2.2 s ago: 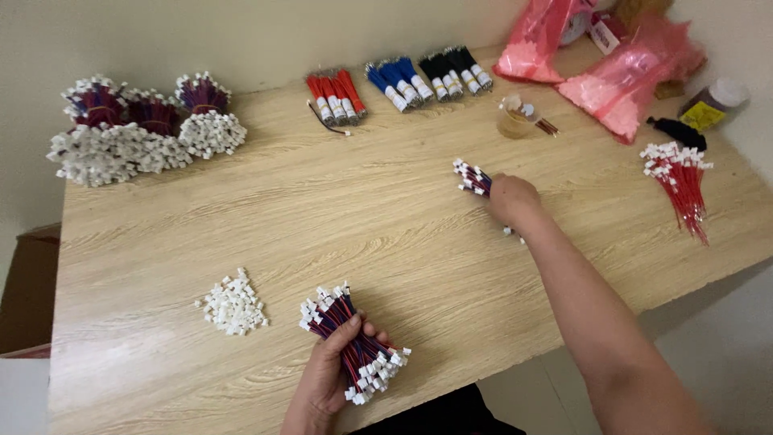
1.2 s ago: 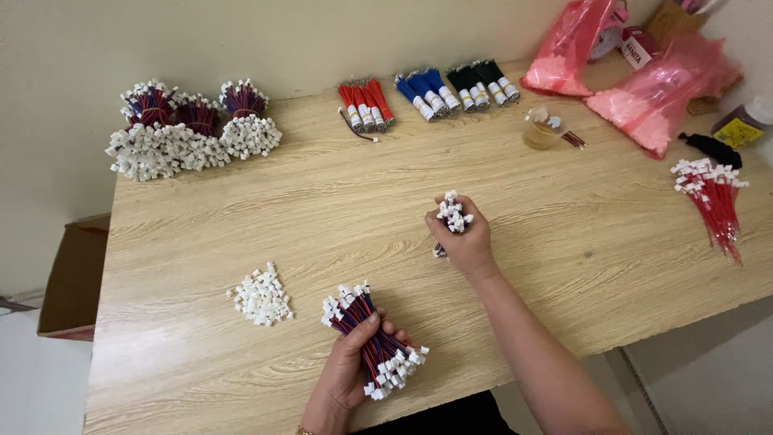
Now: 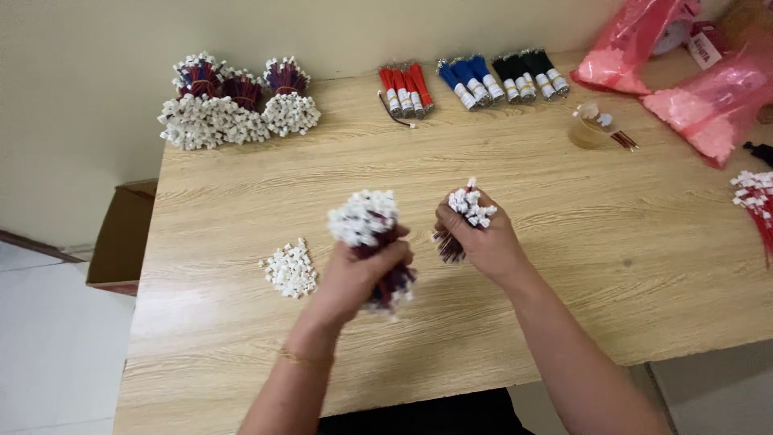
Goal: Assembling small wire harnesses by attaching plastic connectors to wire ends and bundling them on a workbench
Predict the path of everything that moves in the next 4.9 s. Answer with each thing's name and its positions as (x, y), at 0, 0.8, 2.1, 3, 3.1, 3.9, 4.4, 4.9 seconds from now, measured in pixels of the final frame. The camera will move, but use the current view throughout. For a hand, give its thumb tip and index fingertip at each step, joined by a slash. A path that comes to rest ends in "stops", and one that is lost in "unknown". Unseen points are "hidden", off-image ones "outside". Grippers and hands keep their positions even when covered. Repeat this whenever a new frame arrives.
large bundle of red and blue wires with white connectors: (374, 251) (389, 269) (366, 279) (381, 275) (380, 276) (384, 280) (387, 284) (389, 234)
left hand: (408, 248)/(406, 234) (409, 254)/(410, 250) (375, 273)/(378, 253) (400, 277)/(401, 269) (401, 279)/(400, 271) (405, 281)/(405, 277) (407, 284)/(411, 279) (430, 227)/(416, 198)
right hand: (439, 215)/(443, 209) (427, 254)/(429, 178) (621, 112)/(619, 118) (587, 112)/(598, 122) (595, 121)/(600, 125) (570, 119)/(585, 118) (595, 98)/(598, 101) (471, 169)/(472, 167)

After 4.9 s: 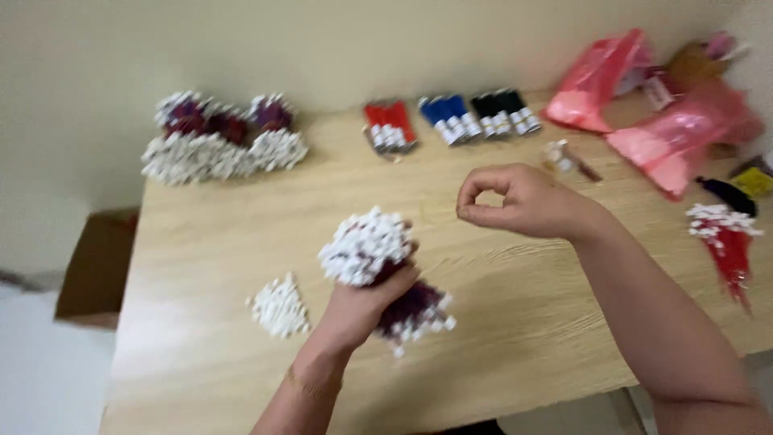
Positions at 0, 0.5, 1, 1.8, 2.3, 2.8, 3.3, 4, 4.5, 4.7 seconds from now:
large bundle of red and blue wires with white connectors: (386, 278) (369, 323) (381, 338) (353, 316) (337, 313) (383, 320) (366, 313) (390, 340) (410, 328) (381, 340)
yellow rubber band: (435, 213) (439, 285) (428, 269) (339, 368) (388, 341) (437, 315) (405, 340) (409, 330) (412, 324) (384, 286)
left hand: (426, 273)/(411, 241) (400, 308)/(400, 303) (413, 336)/(408, 327) (375, 309)/(370, 312) (358, 299)/(357, 283) (374, 313)/(387, 291) (372, 302)/(376, 295) (409, 339)/(403, 334) (320, 307)/(328, 291) (413, 350)/(414, 330)
right hand: (463, 216)/(463, 214) (454, 258)/(446, 270) (461, 269)/(419, 232) (421, 429)/(377, 434) (491, 277)/(417, 245) (439, 364)/(397, 263) (382, 387)/(374, 288) (376, 319)/(361, 280) (404, 302)/(396, 279) (368, 318)/(359, 274)

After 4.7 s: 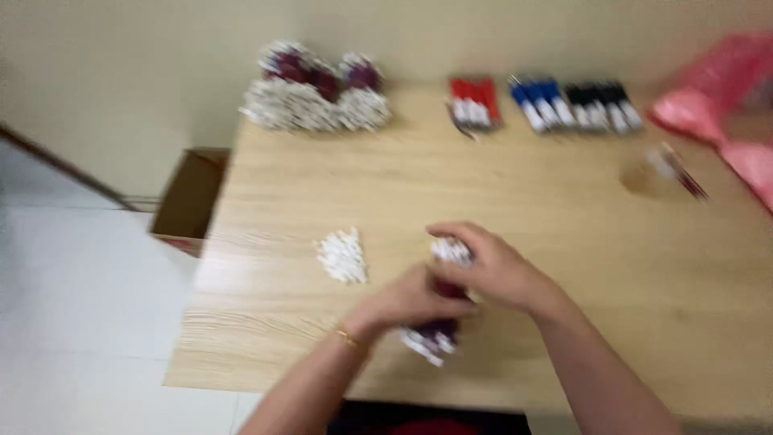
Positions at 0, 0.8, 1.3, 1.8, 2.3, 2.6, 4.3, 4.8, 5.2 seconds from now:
large bundle of red and blue wires with white connectors: (442, 297) (386, 191) (346, 34) (340, 62) (334, 70) stops
yellow rubber band: (456, 246) (381, 101) (340, 21) (333, 51) (334, 58) stops
bunch of red wires with white connectors: hidden hidden hidden hidden hidden hidden outside outside (767, 283)
left hand: (470, 314)/(473, 297) (413, 158)/(405, 169) (309, 191)/(290, 172) stops
right hand: (435, 272)/(431, 232) (380, 188)/(382, 171) (337, 21)/(346, 35) (326, 49)/(338, 59) (431, 152)/(444, 140) (546, 307)/(546, 284) outside outside (739, 303)/(734, 310)

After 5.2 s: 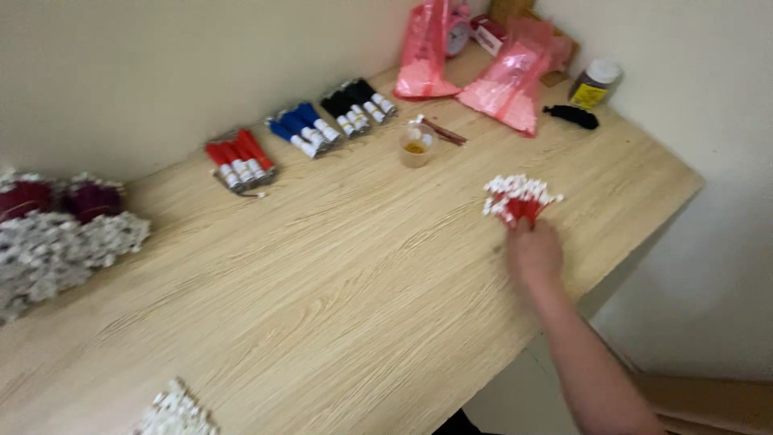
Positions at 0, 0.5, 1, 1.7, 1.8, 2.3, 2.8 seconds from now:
bunch of red wires with white connectors: (522, 209) (330, 257) (306, 273) (302, 264) (298, 263) (268, 296) (273, 301)
right hand: (518, 229)/(521, 233) (305, 294)/(328, 281) (340, 295)/(355, 267) (316, 274)/(335, 248) (307, 272)/(320, 246) (289, 277)/(265, 267) (344, 345)/(338, 323)

